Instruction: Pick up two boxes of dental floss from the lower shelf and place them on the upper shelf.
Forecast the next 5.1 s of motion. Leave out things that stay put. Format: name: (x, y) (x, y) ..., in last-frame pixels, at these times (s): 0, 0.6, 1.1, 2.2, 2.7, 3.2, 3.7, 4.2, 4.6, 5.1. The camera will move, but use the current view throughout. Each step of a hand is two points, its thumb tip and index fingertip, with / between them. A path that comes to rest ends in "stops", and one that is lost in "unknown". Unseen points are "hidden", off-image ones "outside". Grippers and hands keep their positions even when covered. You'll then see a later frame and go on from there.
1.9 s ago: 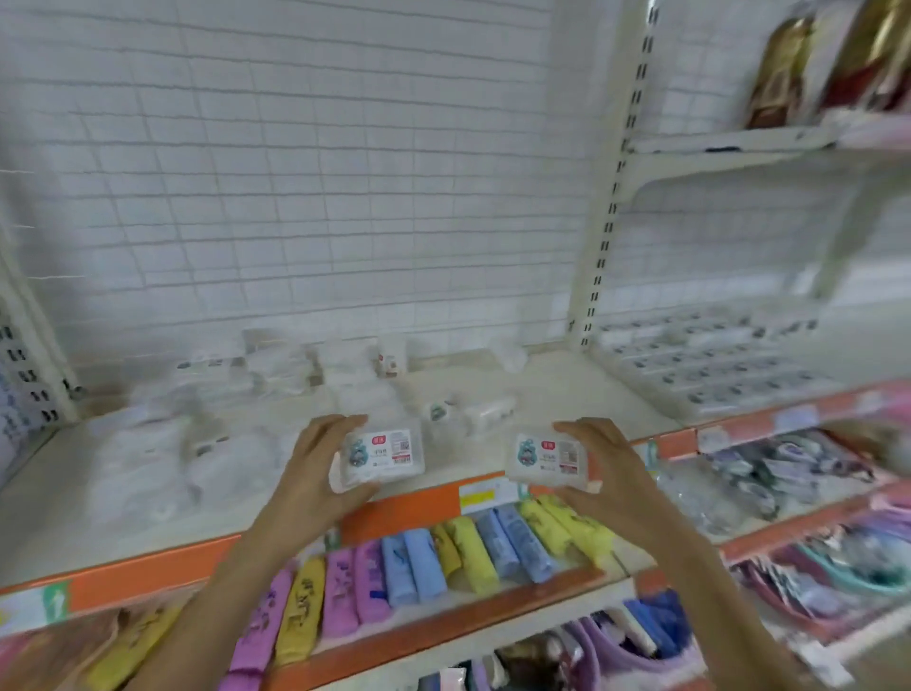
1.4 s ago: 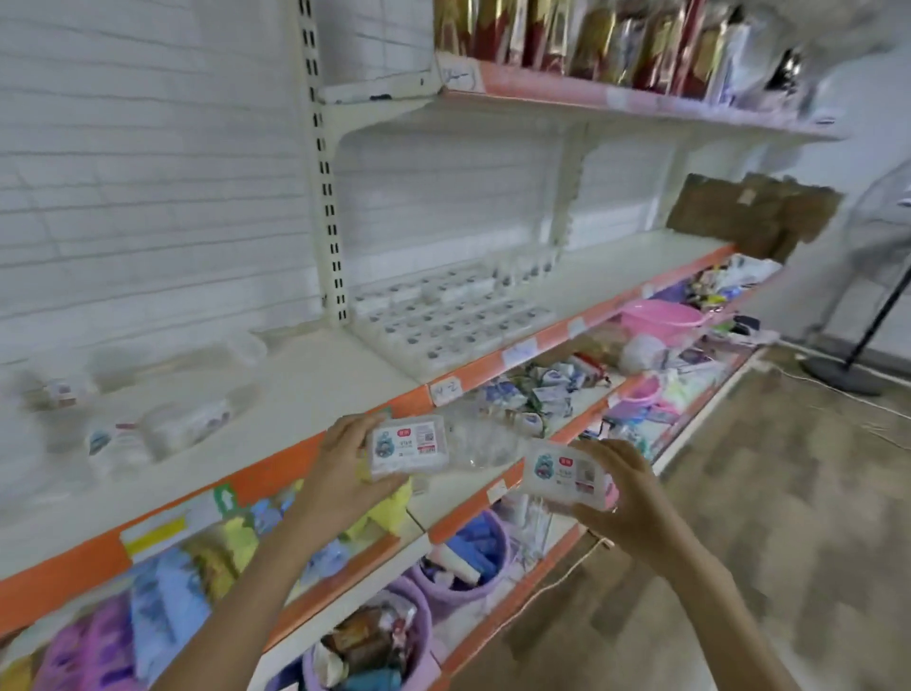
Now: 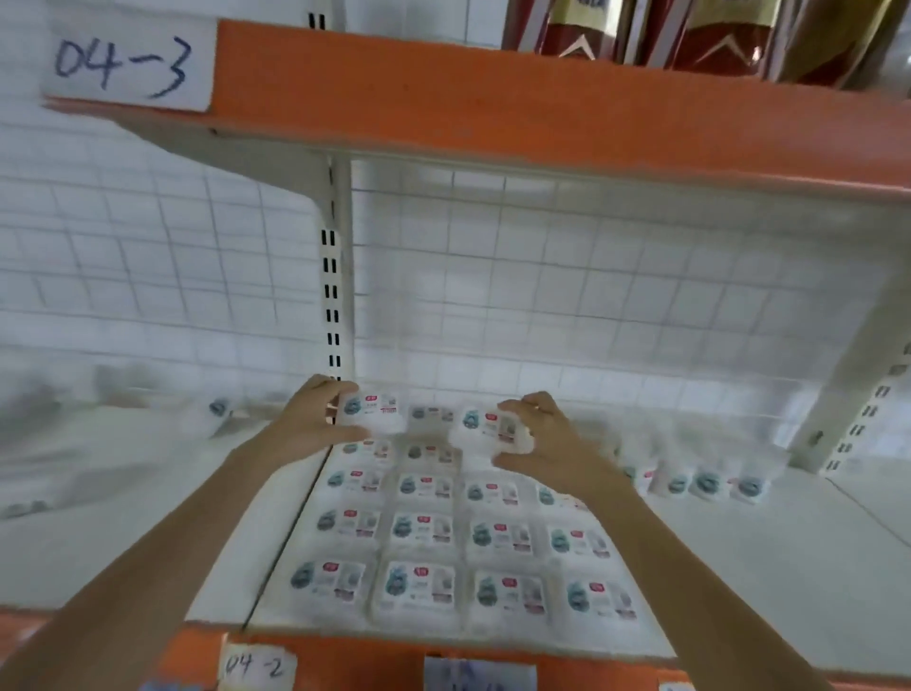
clear dental floss box: (372, 409) (363, 435) stops
clear dental floss box: (488, 427) (428, 444) stops
left hand: (367, 435)/(360, 390) (355, 459)/(348, 417) (362, 463)/(350, 424) outside outside unknown
right hand: (489, 459)/(495, 406) (436, 462)/(437, 420) (437, 451)/(436, 427) outside outside outside outside outside outside outside

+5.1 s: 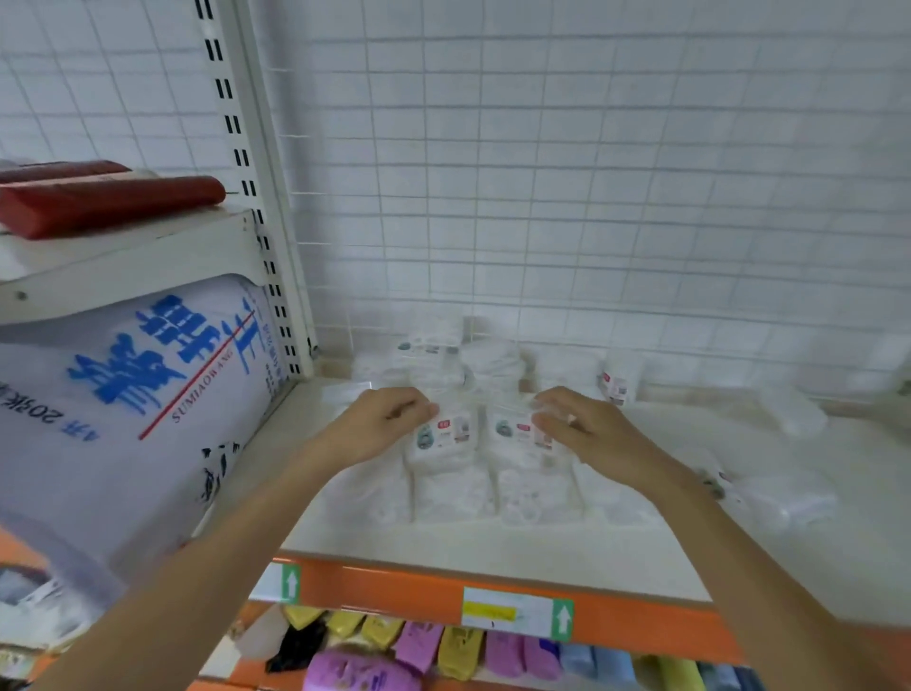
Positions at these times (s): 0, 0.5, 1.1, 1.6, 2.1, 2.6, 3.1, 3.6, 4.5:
clear dental floss box: (443, 433) (426, 408) (433, 427) (598, 460) outside outside outside outside outside
clear dental floss box: (518, 433) (516, 431) (532, 440) (850, 561) hidden hidden outside outside outside
left hand: (435, 406)/(431, 425) (435, 405)/(432, 390) (428, 452)/(440, 396) (584, 493)/(597, 420) outside outside outside outside outside
right hand: (534, 414)/(526, 404) (510, 416)/(522, 414) (540, 460)/(539, 396) (853, 626)/(877, 525) unknown

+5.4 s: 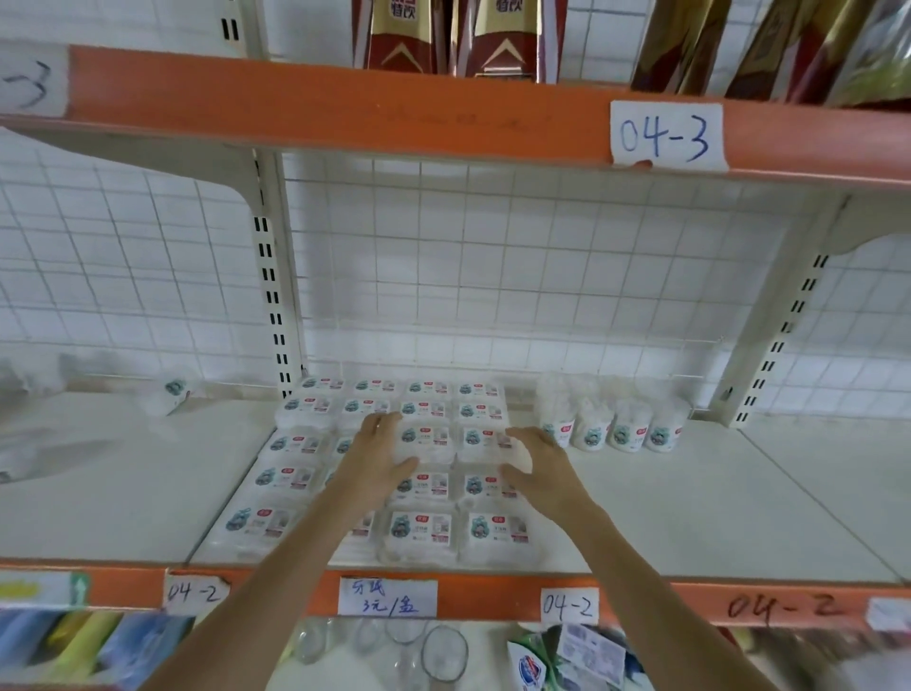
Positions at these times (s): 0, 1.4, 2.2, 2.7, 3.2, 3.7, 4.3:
right hand: (503, 461)/(508, 421) outside outside outside outside outside outside

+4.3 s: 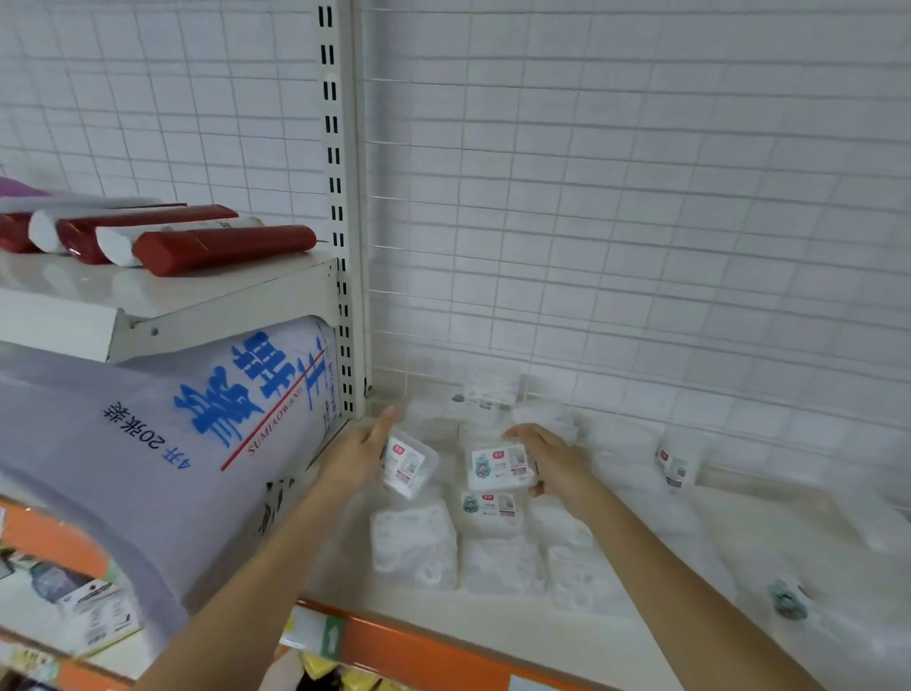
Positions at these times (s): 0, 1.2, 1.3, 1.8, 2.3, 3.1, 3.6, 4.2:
clear dental floss box: (407, 463) (410, 460) (431, 457) outside outside outside outside outside
clear dental floss box: (500, 466) (526, 504) (562, 509) outside hidden outside outside outside
left hand: (391, 407)/(394, 451) (402, 488)/(395, 429) (419, 485)/(415, 426) outside outside outside outside outside
right hand: (520, 431)/(502, 440) (530, 531)/(534, 465) (568, 535)/(573, 467) outside unknown

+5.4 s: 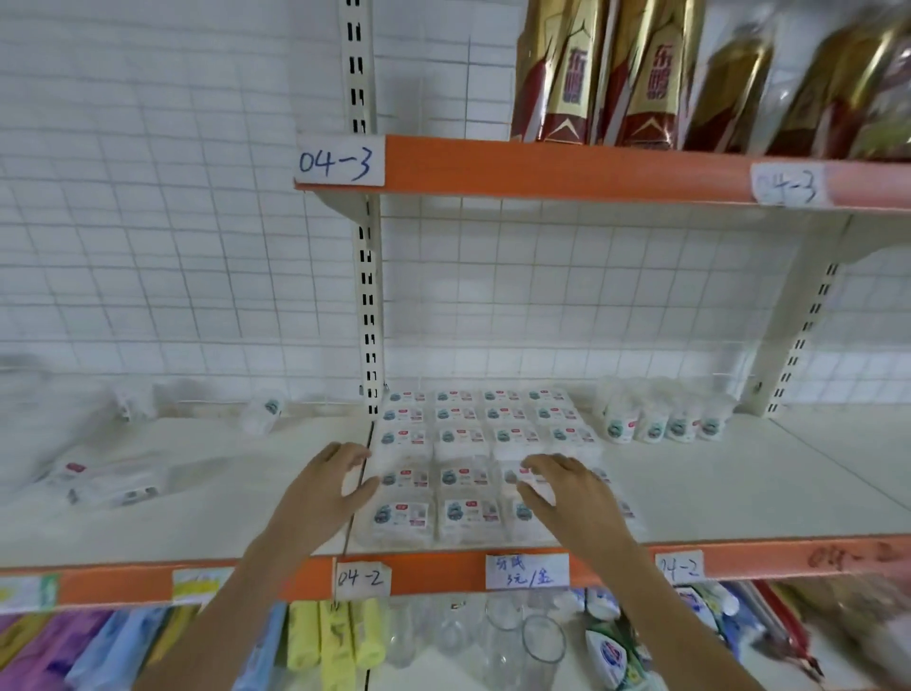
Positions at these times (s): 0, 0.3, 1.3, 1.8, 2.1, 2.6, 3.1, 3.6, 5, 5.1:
left hand: (375, 477)/(371, 454) (363, 620)/(361, 595) outside outside outside outside outside outside outside outside
right hand: (518, 481)/(521, 462) (595, 634)/(588, 605) outside outside outside outside outside outside outside outside

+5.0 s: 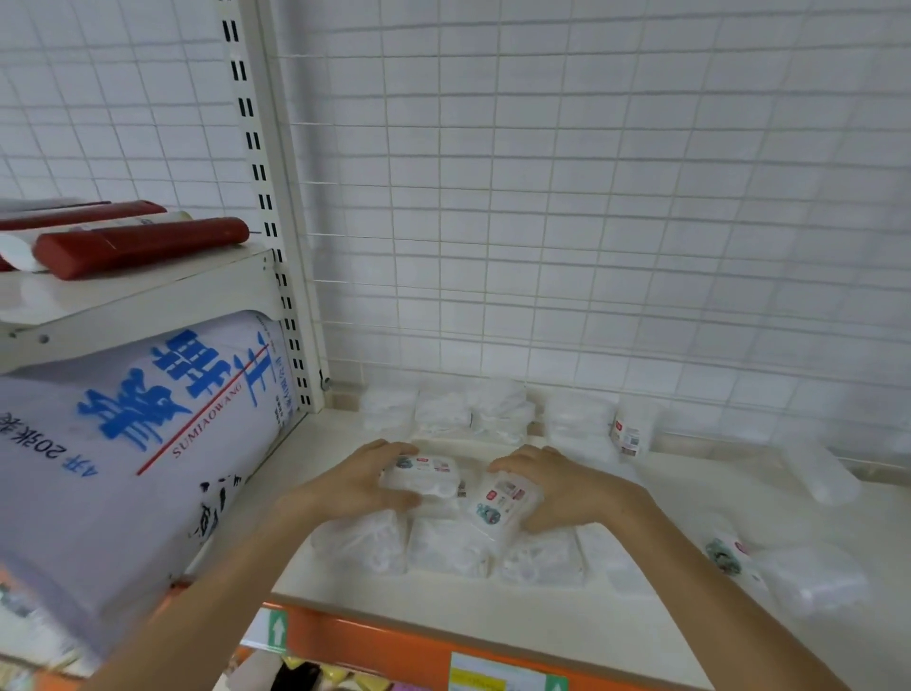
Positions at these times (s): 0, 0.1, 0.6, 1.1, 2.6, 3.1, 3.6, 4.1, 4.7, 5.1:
clear dental floss box: (421, 474) (420, 474) (413, 456) (618, 625) outside outside outside outside outside hidden
clear dental floss box: (501, 506) (502, 507) (570, 491) outside outside outside outside outside outside hidden
left hand: (428, 501)/(420, 447) (417, 498)/(414, 440) (396, 490)/(404, 426) (601, 681)/(617, 576) outside outside outside outside unknown
right hand: (519, 522)/(484, 461) (524, 532)/(484, 465) (562, 520)/(575, 445) outside outside outside outside outside outside outside

